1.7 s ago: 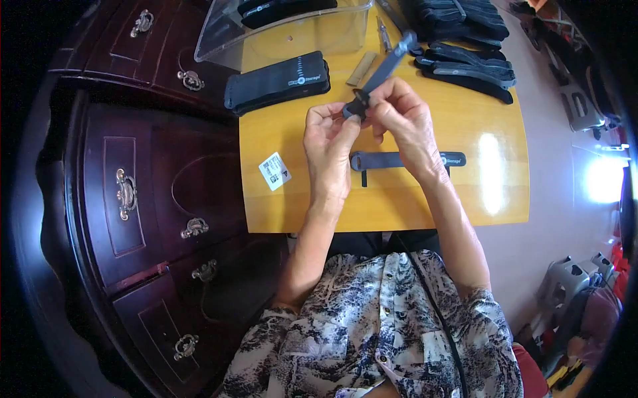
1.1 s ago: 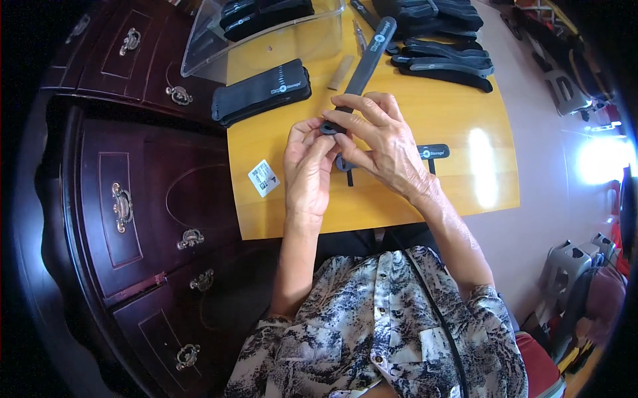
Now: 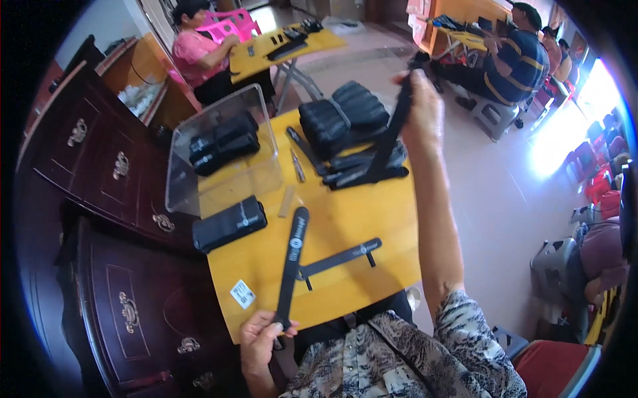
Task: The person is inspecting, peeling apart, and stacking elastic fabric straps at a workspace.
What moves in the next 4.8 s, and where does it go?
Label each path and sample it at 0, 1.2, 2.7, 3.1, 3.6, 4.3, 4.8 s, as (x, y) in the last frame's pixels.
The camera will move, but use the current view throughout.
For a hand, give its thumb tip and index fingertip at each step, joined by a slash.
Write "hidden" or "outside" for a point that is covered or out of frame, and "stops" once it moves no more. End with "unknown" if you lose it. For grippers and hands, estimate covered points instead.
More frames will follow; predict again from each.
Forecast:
gray fabric strap with logo: (291, 267) (292, 249) (287, 247) (286, 240) (285, 235) (290, 232) (295, 232)
gray fabric strap with logo and black back: (396, 124) (371, 205) (380, 204) stops
left hand: (276, 326)/(281, 318) (292, 290)/(292, 279) (302, 272)/(286, 252) (300, 269)/(286, 251) (289, 263)/(281, 246) (286, 264)/(281, 254) (284, 262)/(283, 253)
right hand: (416, 73)/(399, 77) (381, 213)/(385, 198) (307, 269)/(305, 262) (303, 263)/(303, 255) (295, 262)/(297, 254) (292, 265)/(295, 258) (289, 262)/(294, 258)

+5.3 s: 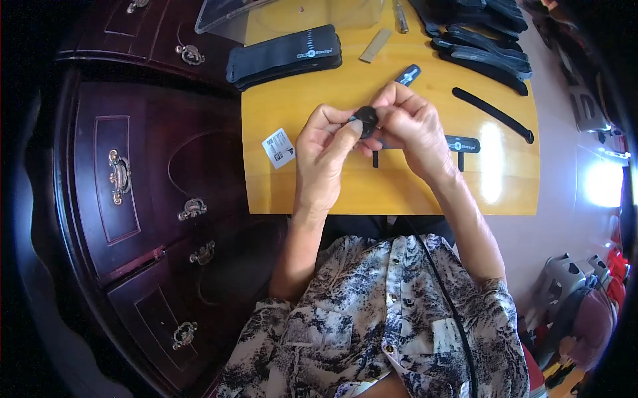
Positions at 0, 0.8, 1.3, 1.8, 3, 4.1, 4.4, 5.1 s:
gray fabric strap with logo: (402, 82) (393, 69) (387, 76) (380, 73) (354, 87) stops
gray fabric strap with logo: hidden hidden (431, 3) hidden (428, 212) (415, 169) stops
left hand: (359, 120)/(359, 116) (366, 110)/(364, 104) (344, 128)/(341, 119) (324, 117)/(327, 108) (387, 194)/(390, 188) (348, 168)/(353, 162) (345, 170)/(346, 162) (355, 169)/(352, 163)
right hand: (381, 112)/(377, 110) (374, 104)/(365, 89) outside unknown

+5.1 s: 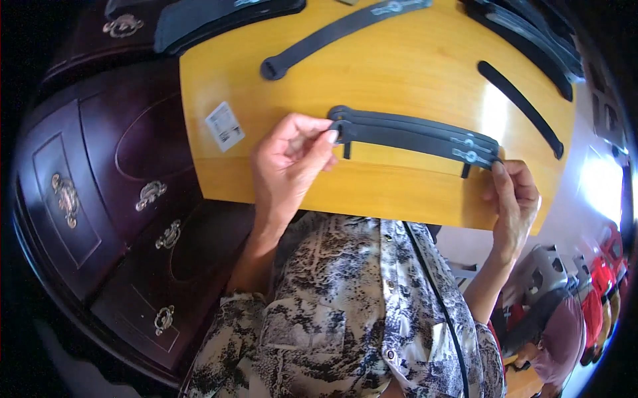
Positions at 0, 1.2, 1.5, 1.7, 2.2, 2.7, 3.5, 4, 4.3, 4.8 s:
gray fabric strap with logo: (415, 141) (412, 143) (414, 142) (412, 142) (417, 143) (423, 141) (420, 137) (415, 138) (416, 116) (423, 109)
left hand: (333, 136)/(330, 128) (335, 133)/(327, 135) (336, 132)/(327, 134) (335, 131)/(326, 134) (336, 131)/(328, 132) (327, 131)/(315, 126) (327, 128)/(313, 128) (331, 125)/(320, 122) (341, 106)/(333, 107) (392, 144)/(402, 101)
right hand: (496, 163)/(492, 171) (499, 162)/(493, 170) (498, 163)/(493, 172) (497, 163)/(492, 171) (495, 163)/(490, 171) (488, 159)/(486, 169) (482, 154)/(482, 163) (487, 145)/(496, 161) (483, 127)/(492, 144) (408, 97)/(419, 107)

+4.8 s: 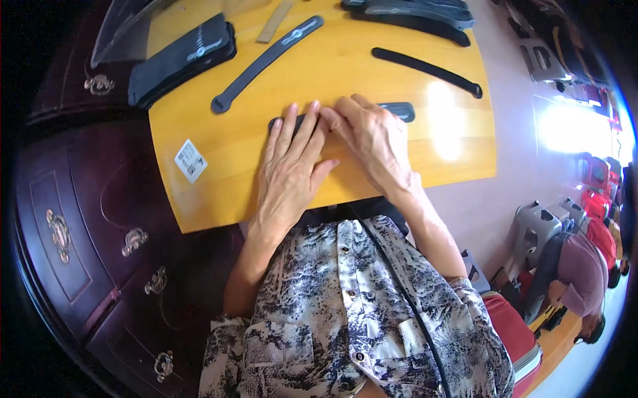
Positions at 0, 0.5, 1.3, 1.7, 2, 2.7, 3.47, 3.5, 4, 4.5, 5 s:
gray fabric strap with logo and black back: (431, 69) (431, 69) (419, 76) (431, 68) (444, 151) (363, 161) (335, 136) (335, 136) (332, 129) (331, 131) (316, 159)
left hand: (330, 162)/(326, 120) (330, 167)/(337, 124) (356, 171)/(356, 144) (366, 184)/(367, 164) (382, 187)/(387, 161) (298, 171)/(304, 163) (278, 150)/(273, 144) (278, 149)/(271, 143) (278, 149)/(270, 147) (275, 153)/(268, 150) (314, 125)/(313, 114)
right hand: (329, 115)/(344, 121) (398, 96)/(407, 105) (437, 89)/(440, 77) (445, 90)/(447, 89) (440, 147)/(433, 149) (401, 154)/(394, 145) (422, 144)/(419, 141) (422, 143)/(419, 141) (425, 136)/(424, 146) (419, 140)/(416, 129) (349, 215)/(345, 203)

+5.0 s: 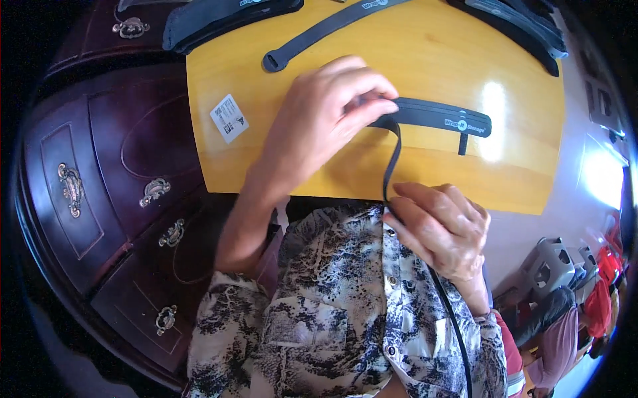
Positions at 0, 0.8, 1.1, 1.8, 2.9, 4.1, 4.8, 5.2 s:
gray fabric strap with logo and black back: (394, 159) (233, 258) (271, 301) (396, 168) (402, 143) stops
left hand: (384, 107)/(386, 95) (402, 106)/(396, 94) (342, 130)/(334, 122) (317, 164)/(329, 158) (319, 144)/(320, 134) (326, 139)/(322, 141) (323, 133)/(321, 137) (328, 134)/(324, 140)
right hand: (399, 216)/(401, 205) (263, 316)/(258, 310) (306, 318)/(327, 308) (484, 188)/(479, 194) (482, 160)/(478, 157) (498, 162)/(493, 149) stops

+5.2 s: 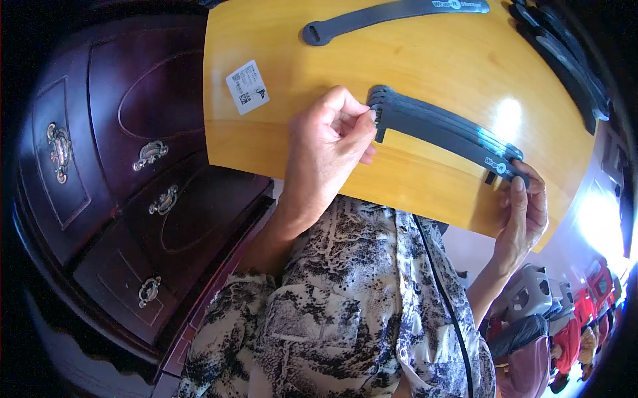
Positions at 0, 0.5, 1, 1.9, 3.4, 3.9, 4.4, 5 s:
gray fabric strap with logo and black back: (452, 141) (465, 150) (467, 153) (468, 150) (491, 131) stops
left hand: (375, 115)/(369, 120) (375, 116)/(364, 122) (372, 117)/(361, 124) (368, 113)/(354, 125) (431, 145)/(443, 97) (442, 157)/(465, 114) (455, 160)/(478, 118) (396, 111)/(402, 56)
right hand: (521, 178)/(518, 167) (512, 181)/(514, 182) (509, 182)/(512, 186) (505, 176)/(510, 187) (454, 99)/(456, 105) (508, 118)/(489, 129) (531, 120)/(516, 135) (510, 83)/(496, 97)

